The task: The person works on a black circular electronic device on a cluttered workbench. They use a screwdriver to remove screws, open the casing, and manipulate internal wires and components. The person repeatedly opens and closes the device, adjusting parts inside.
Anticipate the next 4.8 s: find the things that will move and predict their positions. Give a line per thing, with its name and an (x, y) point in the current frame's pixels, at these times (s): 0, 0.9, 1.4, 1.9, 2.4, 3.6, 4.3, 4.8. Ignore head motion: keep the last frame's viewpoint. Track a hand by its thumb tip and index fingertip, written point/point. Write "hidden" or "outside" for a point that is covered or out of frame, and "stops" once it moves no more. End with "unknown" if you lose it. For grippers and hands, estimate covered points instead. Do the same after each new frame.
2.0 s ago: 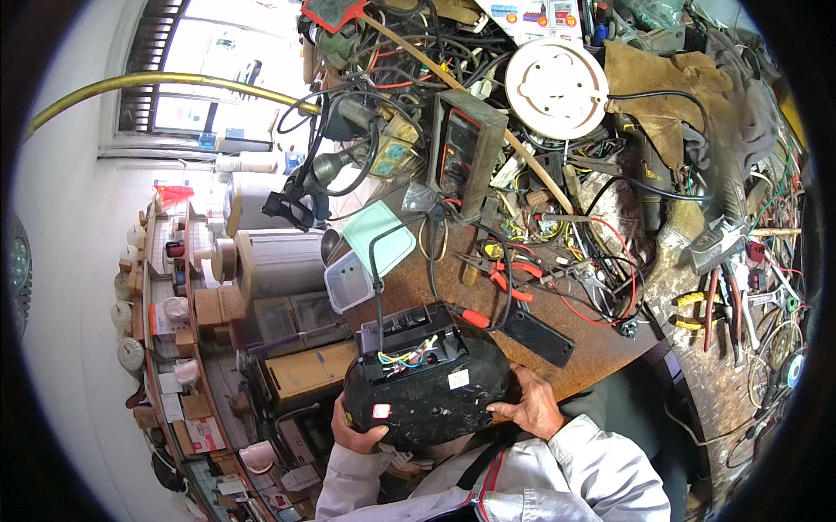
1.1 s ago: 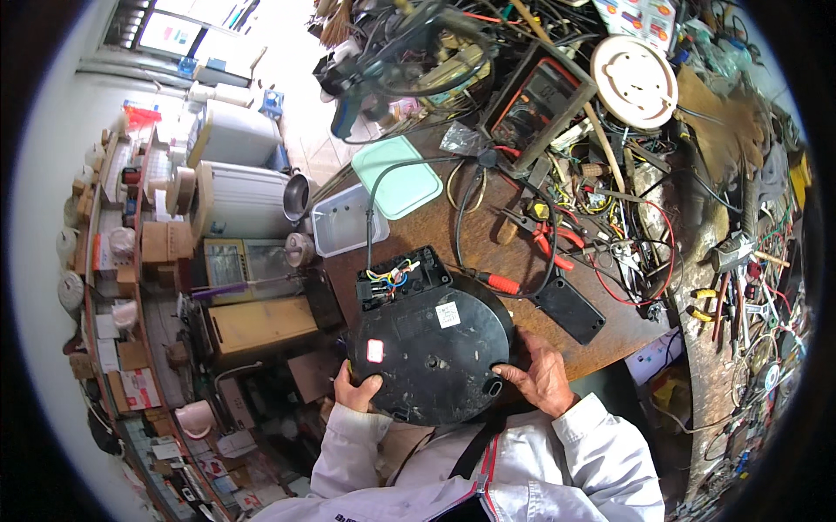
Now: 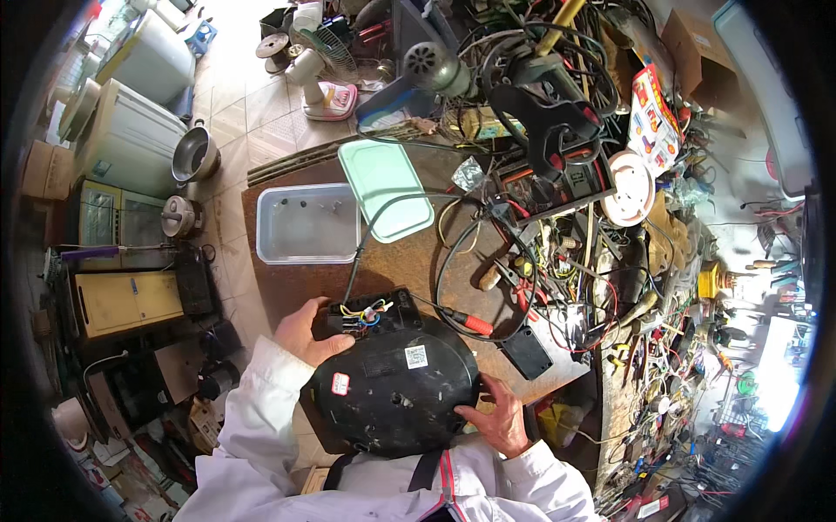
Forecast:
mint green plastic lid: (385, 189) (385, 189) (385, 189) (385, 189) (390, 187) (335, 182) (302, 253) (302, 253)
clear plastic container: (308, 223) (308, 223) (327, 250) (323, 253) (315, 259) stops
black power cord: (389, 205) (389, 205) (385, 234) (403, 253) (416, 217) stops
left hand: (348, 341)/(325, 307) (336, 364)/(323, 338) (346, 360)/(323, 334) (342, 362)/(322, 336) stops
right hand: (456, 411)/(482, 376) (418, 253)/(437, 235) (380, 217)/(406, 207) (405, 231)/(424, 212) (397, 215)/(432, 156) (379, 175)/(378, 167) (412, 203)/(409, 191) (425, 199)/(427, 194)

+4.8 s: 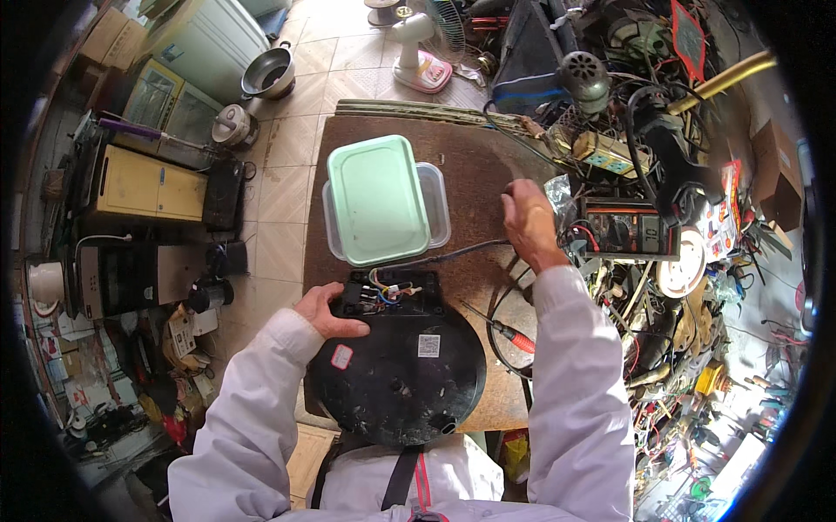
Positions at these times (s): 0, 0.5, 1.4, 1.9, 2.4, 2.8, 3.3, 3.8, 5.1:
black round electronic device: (396, 363) (402, 364) (431, 387) (432, 378) stops
left hand: (362, 331)/(349, 296) (374, 328)/(358, 294) (416, 365)/(404, 317) (417, 345)/(413, 310) (435, 348)/(419, 303) stops
right hand: (510, 196)/(512, 192) (464, 387)/(461, 374) (509, 352)/(513, 345) (503, 328)/(507, 323) (500, 315)/(504, 311) (502, 316)/(504, 312) (503, 315)/(505, 310) (515, 323)/(518, 317) (503, 311)/(505, 309)

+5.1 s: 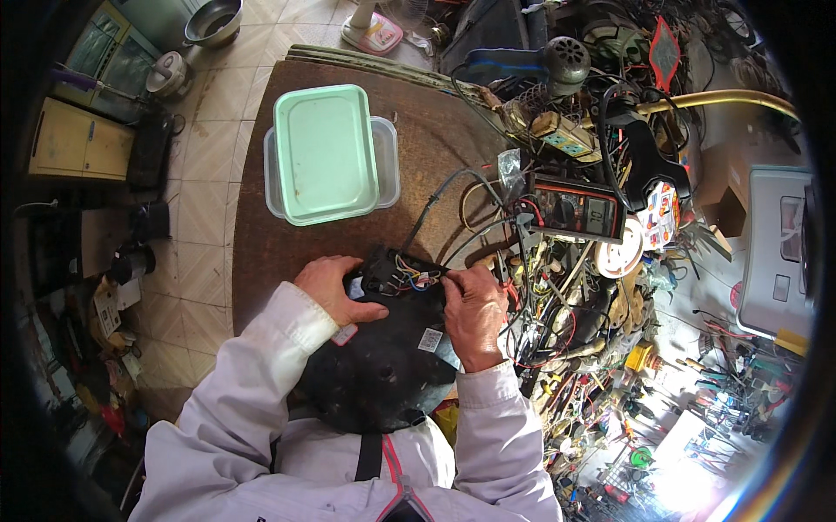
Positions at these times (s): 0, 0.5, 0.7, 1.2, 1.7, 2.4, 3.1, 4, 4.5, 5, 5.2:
red-handled screwdriver: (469, 301) (469, 301) (469, 301) (469, 301) (470, 302) (539, 325) (517, 309) (506, 316) (485, 302) stops
left hand: (381, 314)/(358, 268) (381, 315)/(357, 268) (379, 314)/(359, 269) (366, 307)/(356, 268) (362, 304)/(349, 260) (378, 309)/(352, 258) stops
right hand: (448, 279)/(450, 276) (446, 278)/(450, 273) (468, 293)/(471, 285) (472, 371)/(489, 363) (460, 310)/(471, 291) (530, 329)/(553, 301) (518, 310)/(536, 286) (497, 306)/(510, 297) (485, 307)/(493, 293) (479, 304)/(497, 294) (480, 303)/(497, 292)

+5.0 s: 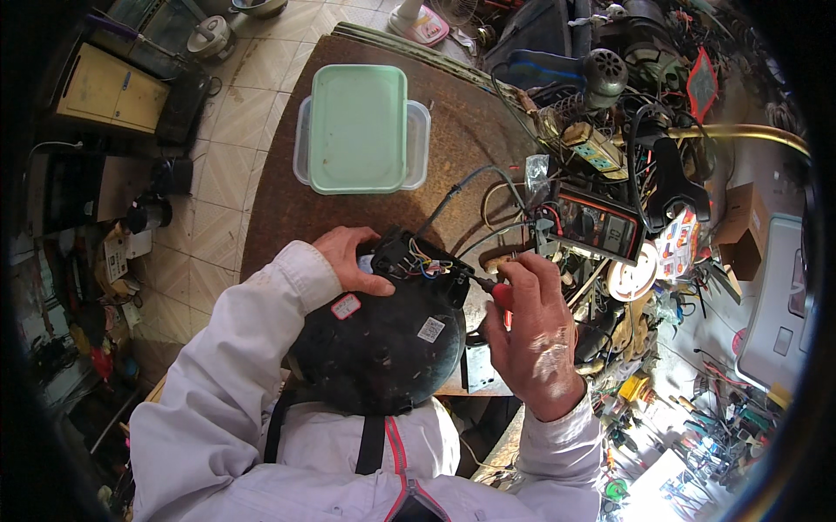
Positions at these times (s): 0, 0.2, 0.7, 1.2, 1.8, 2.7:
right hand: (487, 299)/(507, 291) (489, 298)/(507, 290) (483, 297)/(498, 295) (487, 297)/(504, 291) (499, 299)/(506, 289) (490, 287)/(500, 273)

